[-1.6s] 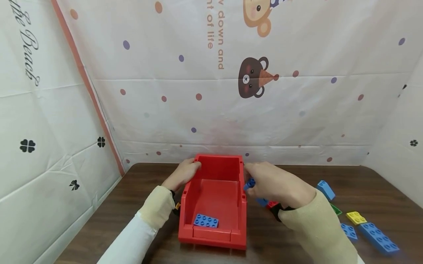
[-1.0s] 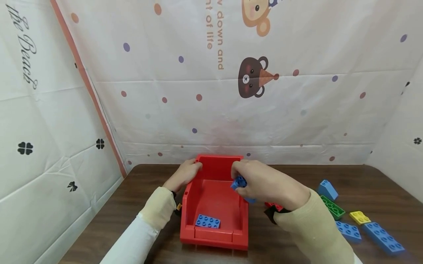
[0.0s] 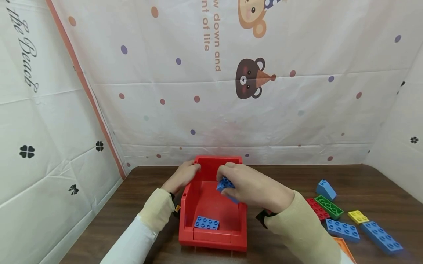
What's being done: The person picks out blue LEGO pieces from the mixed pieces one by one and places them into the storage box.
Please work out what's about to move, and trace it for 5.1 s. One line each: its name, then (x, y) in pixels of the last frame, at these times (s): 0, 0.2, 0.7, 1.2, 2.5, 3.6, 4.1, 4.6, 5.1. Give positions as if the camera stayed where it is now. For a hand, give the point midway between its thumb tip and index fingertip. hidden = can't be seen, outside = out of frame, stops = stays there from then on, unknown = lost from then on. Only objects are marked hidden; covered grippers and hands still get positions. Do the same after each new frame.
blue 2x4 LEGO brick: (229, 191) (228, 191) (226, 193) (225, 196) (223, 206) (225, 215) stops
right hand: (223, 192) (222, 192) (220, 195) (218, 200) (218, 212) (219, 218) stops

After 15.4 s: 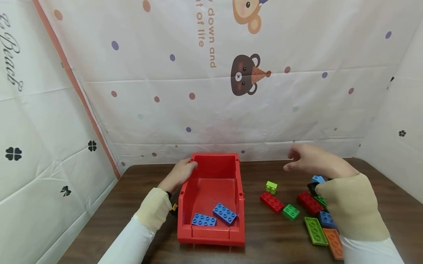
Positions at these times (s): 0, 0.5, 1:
right hand: (291, 165) (307, 167) (320, 169)

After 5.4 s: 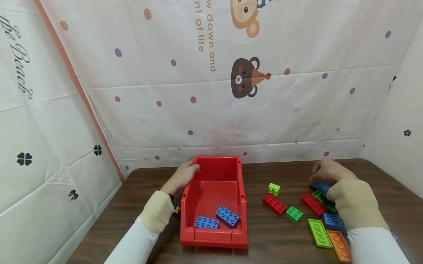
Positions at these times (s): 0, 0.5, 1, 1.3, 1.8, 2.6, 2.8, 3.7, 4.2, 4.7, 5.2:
blue sloped LEGO brick: hidden hidden (310, 169) (306, 165) (299, 161) (280, 156) (274, 155) (253, 158) (247, 160) (238, 163) (229, 169)

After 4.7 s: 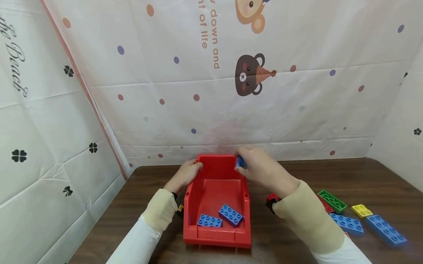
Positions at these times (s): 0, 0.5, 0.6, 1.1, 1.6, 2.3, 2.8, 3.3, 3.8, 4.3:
blue sloped LEGO brick: (241, 163) (232, 168) (231, 169) (224, 175) (222, 180) (221, 185) (222, 186) (221, 187) (221, 189) (221, 191)
right hand: (237, 166) (229, 171) (227, 172) (220, 180) (218, 185) (217, 191) (217, 192) (217, 193) (216, 195) (217, 197)

